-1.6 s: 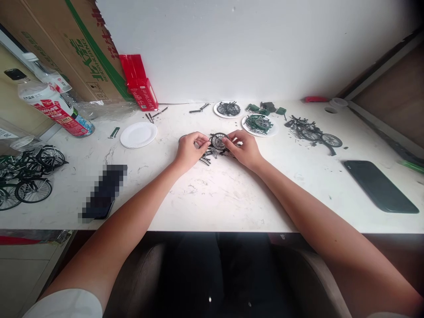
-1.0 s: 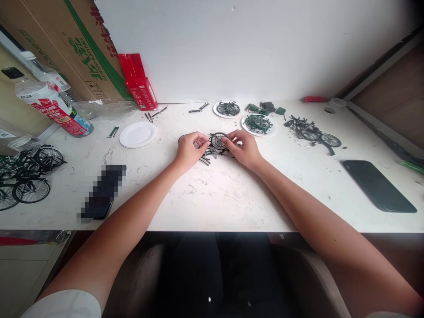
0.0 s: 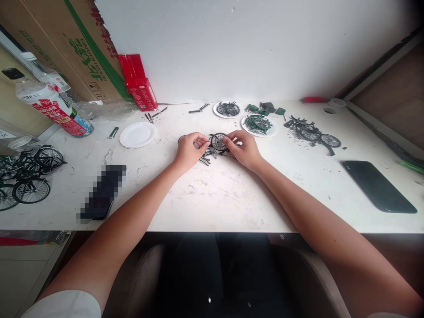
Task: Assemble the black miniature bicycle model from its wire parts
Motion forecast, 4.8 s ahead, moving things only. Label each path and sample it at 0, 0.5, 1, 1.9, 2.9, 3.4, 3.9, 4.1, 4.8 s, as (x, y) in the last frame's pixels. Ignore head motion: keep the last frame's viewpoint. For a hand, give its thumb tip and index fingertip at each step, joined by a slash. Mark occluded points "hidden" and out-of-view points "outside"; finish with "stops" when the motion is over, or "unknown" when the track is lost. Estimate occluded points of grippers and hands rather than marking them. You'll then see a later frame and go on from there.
black miniature spoked wheel: (219, 141) (219, 142) (219, 142) (248, 151) (256, 153) stops
black miniature bicycle frame: (204, 144) (204, 144) (204, 144) (201, 141) (196, 138) (196, 138) (200, 141) (201, 140) (198, 139)
left hand: (210, 143)/(209, 142) (210, 143)/(209, 142) (209, 143)/(209, 142) (203, 140)/(203, 139) (199, 138)/(201, 135) (200, 139)/(201, 136) (203, 140)/(202, 138) stops
right hand: (223, 137)/(227, 143) (223, 137)/(227, 143) (223, 136)/(226, 143) (246, 143)/(252, 148) (212, 162)/(209, 147) (209, 162)/(210, 152) (214, 162)/(211, 154) (213, 158)/(209, 153) (221, 145)/(219, 142)

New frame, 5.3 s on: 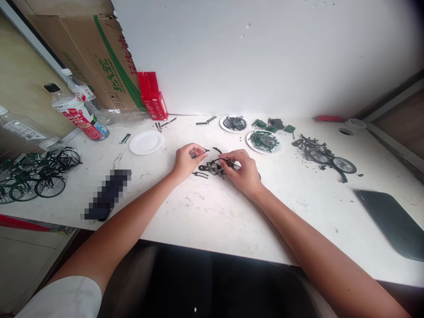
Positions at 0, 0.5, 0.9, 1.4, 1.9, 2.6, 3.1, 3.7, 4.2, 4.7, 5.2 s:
right hand: (221, 161)/(219, 157) (221, 161)/(219, 159) (221, 164)/(220, 158) (215, 169)/(216, 163) (216, 170)/(214, 165) (217, 173)/(216, 170) (216, 174)/(214, 163) (214, 177)/(212, 171) (213, 176)/(214, 173) (215, 170)/(214, 166) (216, 165)/(218, 158)

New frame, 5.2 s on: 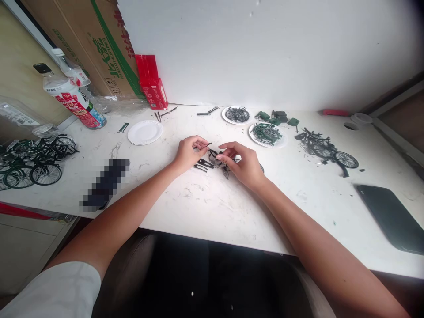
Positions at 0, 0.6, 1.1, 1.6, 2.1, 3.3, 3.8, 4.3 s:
black miniature bicycle frame: (203, 147) (202, 145) (203, 150) (203, 150) (203, 150) (219, 150) (211, 144) (209, 141)
left hand: (210, 148)/(208, 145) (208, 147)/(206, 143) (192, 140)/(193, 137) (195, 142)/(197, 138) (197, 138)/(200, 138) (220, 162)/(222, 150) (214, 146)/(214, 144) (210, 147)/(212, 145)
right hand: (217, 156)/(219, 149) (233, 144)/(231, 149) (261, 128)/(258, 131) (232, 161)/(233, 156) (231, 161)/(231, 158) (230, 147)/(233, 148) (227, 155)/(226, 156) (224, 163)/(224, 160)

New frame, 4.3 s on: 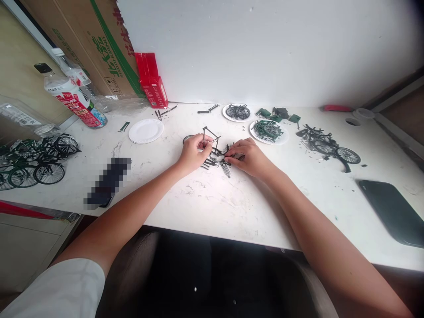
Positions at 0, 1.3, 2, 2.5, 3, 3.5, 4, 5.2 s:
black miniature bicycle frame: (210, 139) (216, 142) (214, 148) (214, 147) (215, 153) stops
left hand: (211, 144)/(213, 143) (226, 149)/(225, 146) (222, 149)/(224, 146) (221, 151)/(222, 150) (227, 159)/(222, 154) (227, 159)/(218, 155) (223, 160)/(215, 158) (221, 160)/(215, 159)
right hand: (225, 160)/(225, 158) (231, 144)/(229, 148) (229, 146)/(228, 151) (229, 147)/(228, 153) (227, 150)/(226, 155) (224, 152)/(224, 157) stops

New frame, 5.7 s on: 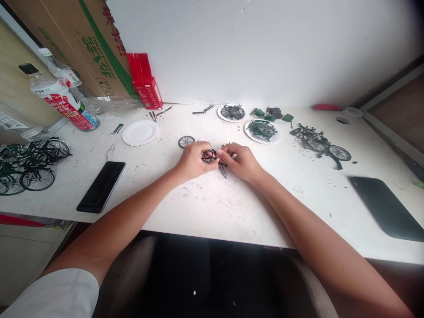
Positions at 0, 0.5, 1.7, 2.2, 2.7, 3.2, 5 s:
black miniature bicycle frame: (209, 155) (209, 153) (217, 150) (218, 148) (218, 150) (217, 150) (215, 145)
left hand: (217, 161)/(210, 160) (219, 156)/(211, 156) (219, 159)/(216, 140) (219, 161)/(222, 134) (218, 163)/(218, 145) (217, 162)/(218, 145) (217, 158)/(214, 141)
right hand: (218, 152)/(221, 160) (229, 145)/(217, 153) (224, 145)/(235, 157) (224, 145)/(235, 159) (222, 147)/(231, 161) (223, 146)/(231, 161) unknown

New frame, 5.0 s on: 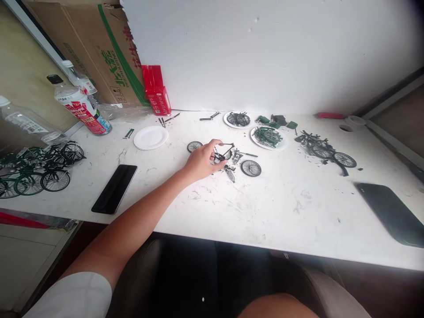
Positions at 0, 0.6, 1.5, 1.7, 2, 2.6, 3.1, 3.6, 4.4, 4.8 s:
black miniature bicycle frame: (223, 151) (222, 152) (221, 152) (218, 147) (213, 143) (206, 138) (209, 140) (212, 142) (200, 140) (199, 144)
left hand: (226, 163)/(222, 147) (225, 163)/(222, 147) (225, 164)/(220, 140) (224, 159)/(217, 139) (221, 153)/(211, 134) (210, 142)/(212, 138) (206, 142)/(215, 146) (200, 136)/(218, 147) (194, 128)/(208, 134) (204, 139)/(202, 139)

